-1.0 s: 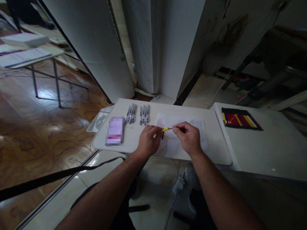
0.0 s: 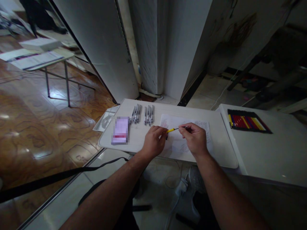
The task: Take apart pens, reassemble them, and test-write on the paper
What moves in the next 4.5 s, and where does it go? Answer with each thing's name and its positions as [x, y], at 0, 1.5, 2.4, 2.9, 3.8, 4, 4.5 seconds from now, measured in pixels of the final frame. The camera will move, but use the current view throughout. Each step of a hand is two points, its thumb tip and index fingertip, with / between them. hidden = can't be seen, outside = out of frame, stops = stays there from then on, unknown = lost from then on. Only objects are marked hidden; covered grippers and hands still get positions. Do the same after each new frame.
thin ink refill: [177, 128] [177, 129] [177, 129] [176, 129] [177, 127] [179, 127] [187, 122]
right hand: [179, 128]/[179, 127] [180, 128]/[180, 128] [179, 128]/[179, 128] [178, 128]/[178, 128] [180, 127]/[179, 125] [183, 125]/[182, 124] [194, 120]/[194, 121]

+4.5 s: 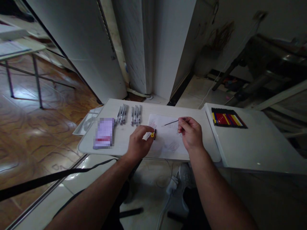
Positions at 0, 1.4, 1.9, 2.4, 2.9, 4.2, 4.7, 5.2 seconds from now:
yellow pen barrel: [152, 135] [154, 130] [157, 131] stops
thin ink refill: [173, 122] [169, 124] [165, 127] [165, 127] [165, 127] [165, 127] [165, 128] [163, 129]
right hand: [179, 119]/[180, 120] [177, 121]/[177, 121] [167, 125]/[167, 125] [167, 125]/[167, 125] [168, 125]/[168, 125] [168, 125]/[168, 125] [168, 125]/[168, 126] [166, 127]/[165, 127]

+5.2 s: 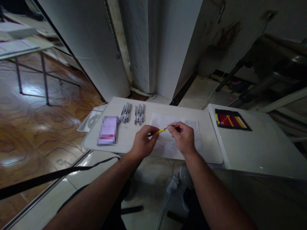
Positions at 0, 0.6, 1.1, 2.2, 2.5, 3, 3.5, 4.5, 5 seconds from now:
yellow pen barrel: [159, 132] [159, 130] [158, 129] [158, 129] [159, 131] [159, 130] [152, 127] [148, 131] [153, 130]
thin ink refill: [166, 128] [167, 124] [171, 125] [169, 126] [167, 127] [167, 126] [158, 117] [154, 124] [158, 122]
left hand: [156, 134]/[158, 132] [156, 134]/[157, 131] [154, 132]/[156, 130] [154, 133]/[156, 131] [156, 133]/[157, 131] [156, 133]/[159, 131] [151, 131]/[152, 129] [146, 135]/[146, 134] [151, 135]/[151, 134]
right hand: [169, 127]/[168, 126] [170, 126]/[174, 122] [181, 120]/[181, 120] [174, 123]/[175, 122] [170, 126]/[171, 125] [170, 126]/[170, 124] [169, 132]/[167, 129] [159, 137]/[160, 135] [163, 133]/[162, 128]

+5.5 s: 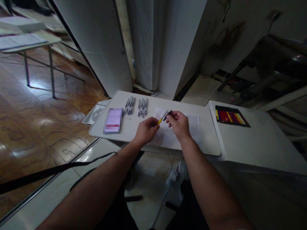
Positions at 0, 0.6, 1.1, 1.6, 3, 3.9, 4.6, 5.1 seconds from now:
black pen grip section: [167, 116] [166, 116] [179, 112] [177, 112] [167, 117] [166, 119] stops
right hand: [167, 116]/[168, 115] [166, 116]/[167, 116] [182, 111]/[184, 110] [179, 112]/[182, 110] [169, 116]/[170, 115] [167, 116]/[170, 118] [166, 116]/[170, 119] [167, 116]/[168, 115]

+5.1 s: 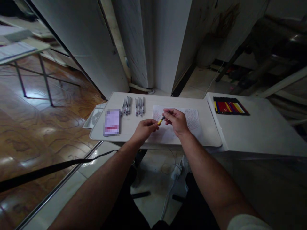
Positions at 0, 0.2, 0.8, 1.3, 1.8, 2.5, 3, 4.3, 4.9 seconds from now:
right hand: [164, 113]/[164, 111] [163, 114]/[165, 114] [163, 116]/[162, 112] [160, 116]/[164, 117] [164, 115]/[163, 114] [163, 115]/[163, 114] [161, 115]/[165, 116] [162, 116]/[162, 114] [162, 116]/[162, 115]

